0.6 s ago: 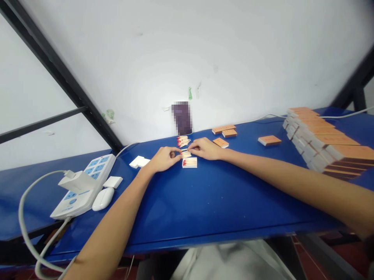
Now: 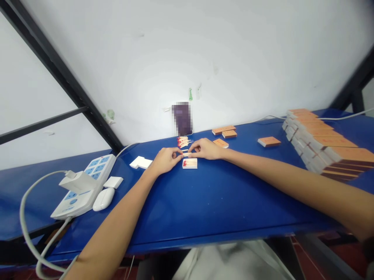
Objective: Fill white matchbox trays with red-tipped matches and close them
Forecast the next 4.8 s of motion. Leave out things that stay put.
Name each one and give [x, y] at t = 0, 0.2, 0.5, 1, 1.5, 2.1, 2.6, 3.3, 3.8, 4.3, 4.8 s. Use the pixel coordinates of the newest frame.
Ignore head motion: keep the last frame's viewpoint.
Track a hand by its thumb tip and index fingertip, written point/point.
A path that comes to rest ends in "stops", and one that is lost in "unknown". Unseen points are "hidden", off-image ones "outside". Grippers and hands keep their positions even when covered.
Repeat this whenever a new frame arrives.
bunch of red-tipped matches: [186, 155] [187, 154] [186, 154] [187, 154] [188, 154] [187, 158] [189, 161] [192, 161] [191, 162] [192, 163] hidden
left hand: [183, 156]/[183, 156] [184, 156]/[183, 157] [185, 155]/[184, 156] [186, 155]/[185, 156] [186, 155]/[184, 156] [187, 158]/[184, 161] [183, 156]/[185, 157] [187, 160]/[185, 164] [191, 170]/[188, 164] stops
right hand: [188, 156]/[189, 155] [188, 156]/[189, 155] [189, 155]/[190, 156] [192, 155]/[190, 154] [190, 155]/[191, 155] [191, 159]/[199, 159] [196, 162]/[198, 163] [197, 155]/[199, 153] [196, 160]/[196, 162] [195, 164]/[196, 163] [193, 167]/[196, 164]

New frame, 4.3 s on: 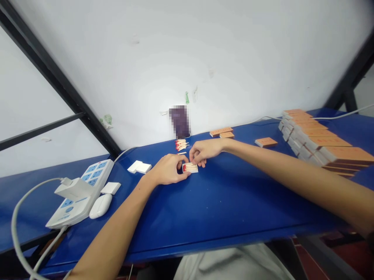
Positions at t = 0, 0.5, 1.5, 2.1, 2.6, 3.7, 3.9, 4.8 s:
left hand: [189, 174]/[187, 169] [190, 173]/[188, 169] [191, 174]/[189, 168] [191, 174]/[189, 167] [191, 172]/[184, 167] [175, 156]/[177, 150] stops
right hand: [193, 167]/[194, 166] [191, 170]/[194, 167] [189, 171]/[195, 167] [189, 165]/[194, 166] [188, 156]/[195, 160] [188, 153]/[180, 148] [189, 153]/[181, 150] [189, 153]/[183, 152]

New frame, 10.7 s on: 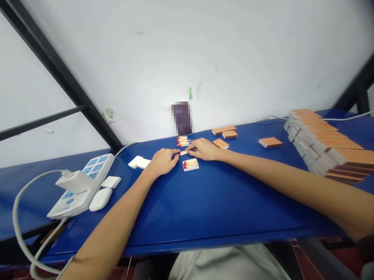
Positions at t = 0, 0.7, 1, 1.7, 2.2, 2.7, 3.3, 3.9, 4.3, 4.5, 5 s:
small bunch of red-tipped matches: [183, 152] [184, 153] [184, 153] [184, 153] [184, 152] [187, 154] [190, 162] [190, 163] [191, 163] hidden hidden
left hand: [177, 155]/[181, 151] [182, 154]/[182, 155] [182, 154]/[182, 153] [181, 154]/[181, 155] [181, 154]/[180, 154] [185, 155]/[183, 159] [191, 166]/[186, 169] [186, 164]/[183, 164] [189, 164]/[181, 165] [187, 161]/[182, 166] [188, 160]/[182, 164]
right hand: [188, 152]/[186, 153] [188, 152]/[185, 153] [188, 152]/[186, 155] [188, 153]/[186, 153] [188, 153]/[187, 154] [191, 155]/[192, 156] [196, 165]/[197, 165] [195, 163]/[195, 165] [198, 159]/[196, 163] [198, 159]/[196, 164] [196, 162]/[197, 165]

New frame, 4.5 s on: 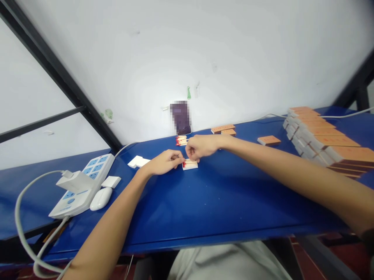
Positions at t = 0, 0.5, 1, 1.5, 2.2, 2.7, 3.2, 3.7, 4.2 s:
orange matchbox sleeve: [220, 143] [220, 143] [220, 143] [220, 143] [200, 156] [200, 155] [199, 155] [197, 157] [192, 161]
left hand: [186, 160]/[181, 165] [187, 160]/[181, 164] [185, 159]/[182, 163] [187, 163]/[185, 163] [191, 166]/[184, 161] [190, 167]/[186, 161] [189, 166]/[188, 160] [184, 158]/[186, 156] [185, 160]/[188, 157]
right hand: [196, 159]/[195, 163] [195, 161]/[195, 164] [193, 160]/[194, 162] [207, 149]/[204, 147] [209, 164]/[197, 152] [207, 161]/[204, 156] [206, 160]/[200, 156] [205, 163]/[200, 158] [198, 165]/[198, 161]

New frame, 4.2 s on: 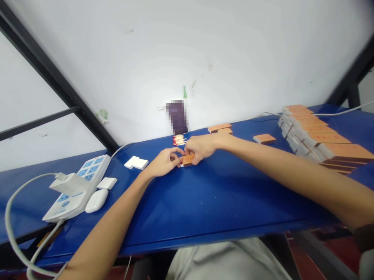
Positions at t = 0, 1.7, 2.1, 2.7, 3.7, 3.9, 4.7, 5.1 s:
orange matchbox sleeve: [189, 160] hidden [268, 137] stops
empty white matchbox tray: [140, 163] [136, 163] [169, 166] [165, 164] [165, 164] [165, 164] [165, 164] [173, 158]
left hand: [181, 160]/[185, 156] [158, 148]/[160, 150] [172, 143]/[178, 144] [147, 131]/[153, 130] [167, 139]/[169, 145] [167, 139]/[170, 145] [170, 148]/[174, 151] [178, 160]/[179, 157]

